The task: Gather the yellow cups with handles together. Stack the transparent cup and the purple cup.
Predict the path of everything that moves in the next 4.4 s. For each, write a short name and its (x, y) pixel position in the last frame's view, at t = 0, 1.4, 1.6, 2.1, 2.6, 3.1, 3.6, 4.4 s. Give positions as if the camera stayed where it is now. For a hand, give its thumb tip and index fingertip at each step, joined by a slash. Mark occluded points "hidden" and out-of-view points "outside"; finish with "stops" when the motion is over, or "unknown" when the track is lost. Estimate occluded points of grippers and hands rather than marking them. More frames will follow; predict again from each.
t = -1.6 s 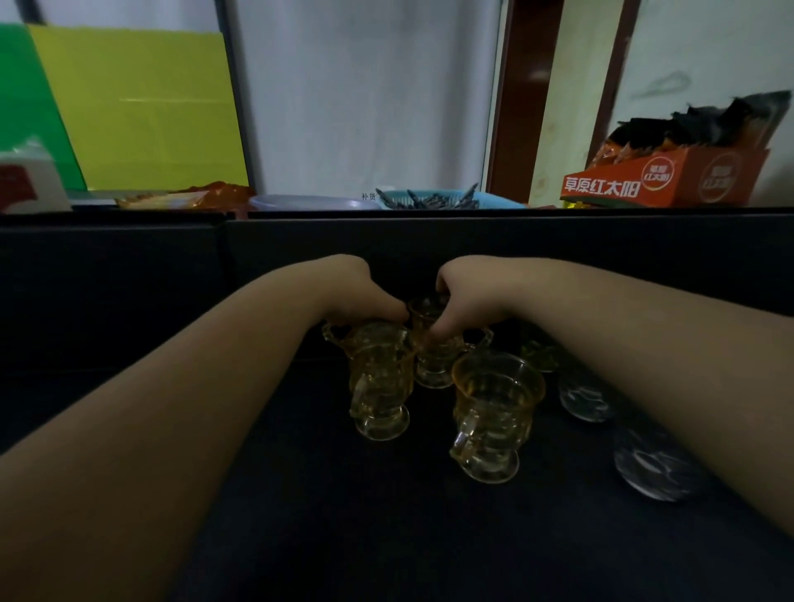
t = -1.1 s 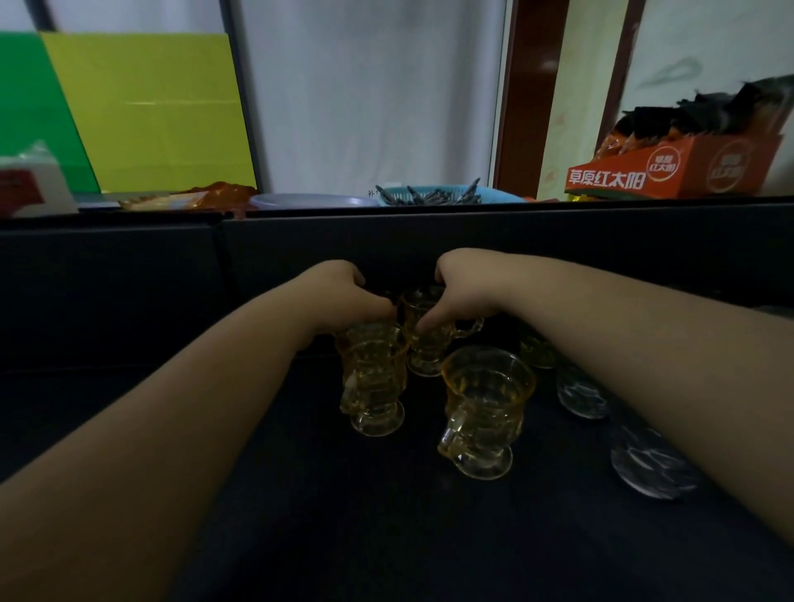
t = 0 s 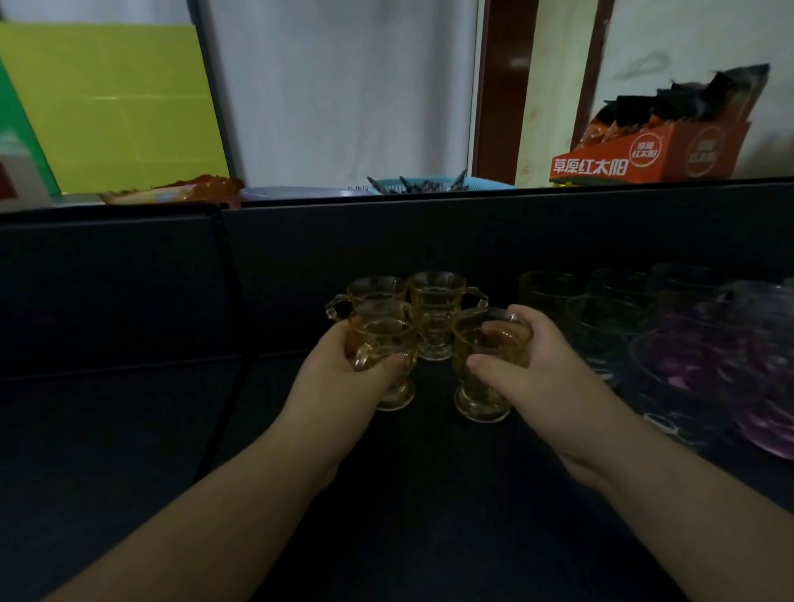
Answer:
yellow cup with handle: (489, 362) (446, 345) (462, 341) stops
clear tumbler: (685, 391) (685, 391) (685, 391) (685, 391) (685, 391) (718, 401) (624, 267) (609, 348)
purple tumbler: (772, 403) (772, 403) (772, 403) (772, 403) (772, 403) outside (723, 265) (670, 335)
left hand: (407, 353)/(390, 319) (401, 349)/(363, 297) (404, 345)/(337, 272) (792, 417)/(684, 300) outside/(760, 328) outside/(751, 327) (698, 271)/(638, 205) (734, 259)/(610, 250)
right hand: (465, 353)/(501, 294) (469, 352)/(471, 312) (508, 369)/(526, 303) outside outside outside (785, 249)/(756, 179) outside/(749, 243)

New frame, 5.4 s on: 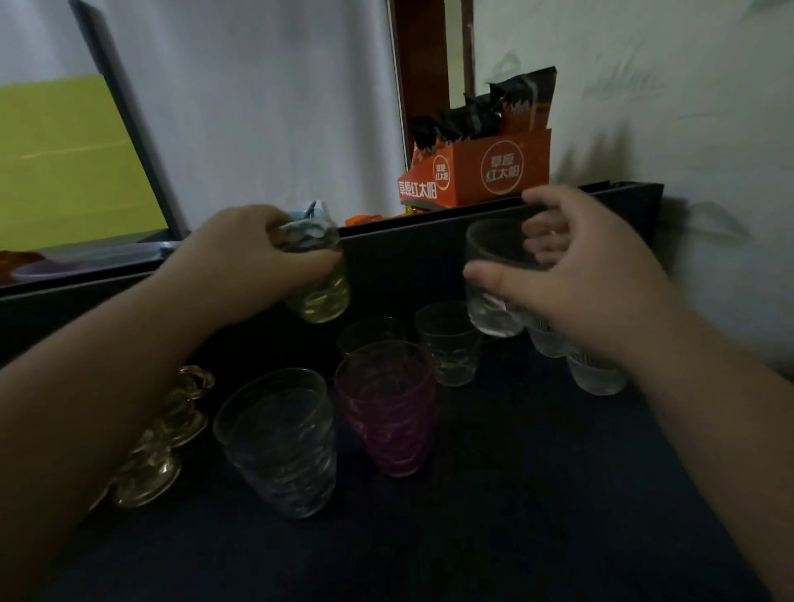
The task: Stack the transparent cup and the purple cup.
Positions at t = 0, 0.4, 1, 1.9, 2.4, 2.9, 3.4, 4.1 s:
clear tumbler: (282, 434) (282, 434) (282, 434) (282, 434) (282, 434) (282, 434) (286, 436) (281, 412)
purple tumbler: (390, 400) (390, 400) (390, 400) (390, 400) (390, 400) (397, 379) (371, 392) (371, 392)
clear tumbler: (292, 469) (292, 469) (292, 469) (292, 469) (292, 469) (292, 469) (295, 478) (288, 445)
purple tumbler: (396, 437) (396, 437) (396, 437) (396, 437) (396, 437) (404, 406) (384, 430) hidden
yellow-green tumbler: (311, 271) (366, 318) (309, 339) (294, 252) (395, 327) (390, 321) (379, 321) (361, 320)
green tumbler: (371, 336) (371, 336) (315, 365) (308, 290) (396, 364) (393, 349) hidden hidden
clear tumbler: (501, 277) (449, 300) (427, 325) (437, 296) (492, 268) (523, 294) (280, 306) (256, 362)
clear tumbler: (449, 343) (449, 343) (432, 356) (434, 328) (481, 306) (506, 350) (276, 363) (266, 391)
left hand: (336, 253)/(301, 245) (393, 318)/(367, 285) (333, 346)/(302, 307) (326, 253)/(268, 187) (436, 351)/(380, 266) (419, 334)/(368, 283) (306, 511)/(260, 425) (303, 454)/(269, 402)
right hand: (470, 270)/(520, 185) (415, 304)/(464, 233) (396, 359)/(441, 274) (409, 332)/(443, 275) (458, 293)/(498, 246) (490, 341)/(512, 255) (239, 359)/(288, 270) (271, 435)/(317, 318)

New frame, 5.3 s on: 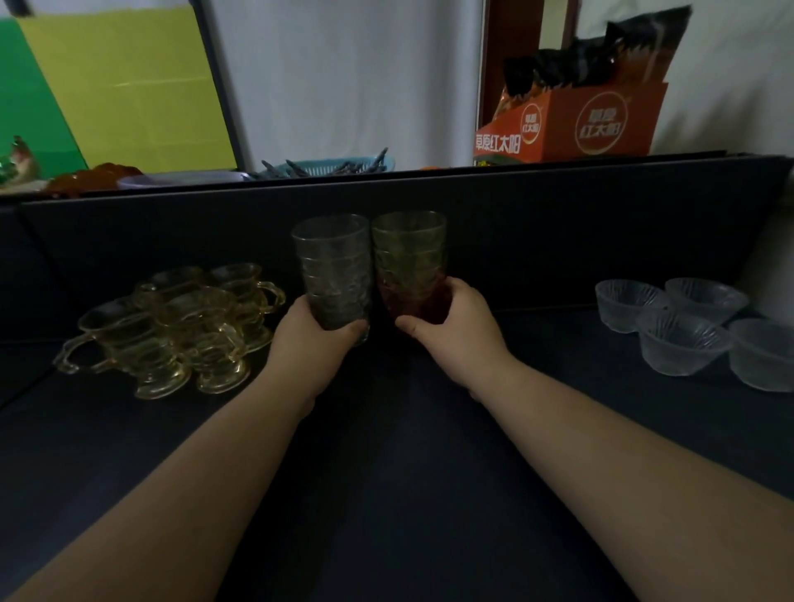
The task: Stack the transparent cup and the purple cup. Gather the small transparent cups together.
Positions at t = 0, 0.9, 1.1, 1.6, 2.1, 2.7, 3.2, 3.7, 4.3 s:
small ribbed clear cup: (628, 304) (628, 304) (628, 304) (628, 304) (646, 316) (542, 314) (520, 316) (494, 317) (494, 317)
small ribbed clear cup: (705, 300) (705, 300) (705, 300) (705, 300) (705, 300) (664, 309) (651, 318) (605, 274) (493, 297)
small ribbed clear cup: (681, 341) (681, 341) (703, 341) (669, 346) (640, 291) (544, 302) (506, 301) (497, 303) (497, 303)
small ribbed clear cup: (765, 354) (765, 354) (754, 351) (727, 342) (668, 271) (629, 300) (620, 308) (579, 261) (484, 282)
left hand: (363, 317)/(324, 285) (760, 415)/(715, 296) (759, 375)/(743, 281) (723, 374)/(726, 307) (678, 283)/(674, 260) (573, 317)/(569, 277) (524, 314)/(513, 257) (491, 349)/(464, 264) (384, 341)/(339, 305)
right hand: (394, 318)/(428, 279) outside (782, 378)/(775, 316) (758, 346)/(743, 313) (686, 268)/(680, 237) (638, 313)/(633, 281) (625, 334)/(621, 274) (571, 294)/(597, 215) (460, 302)/(497, 245)

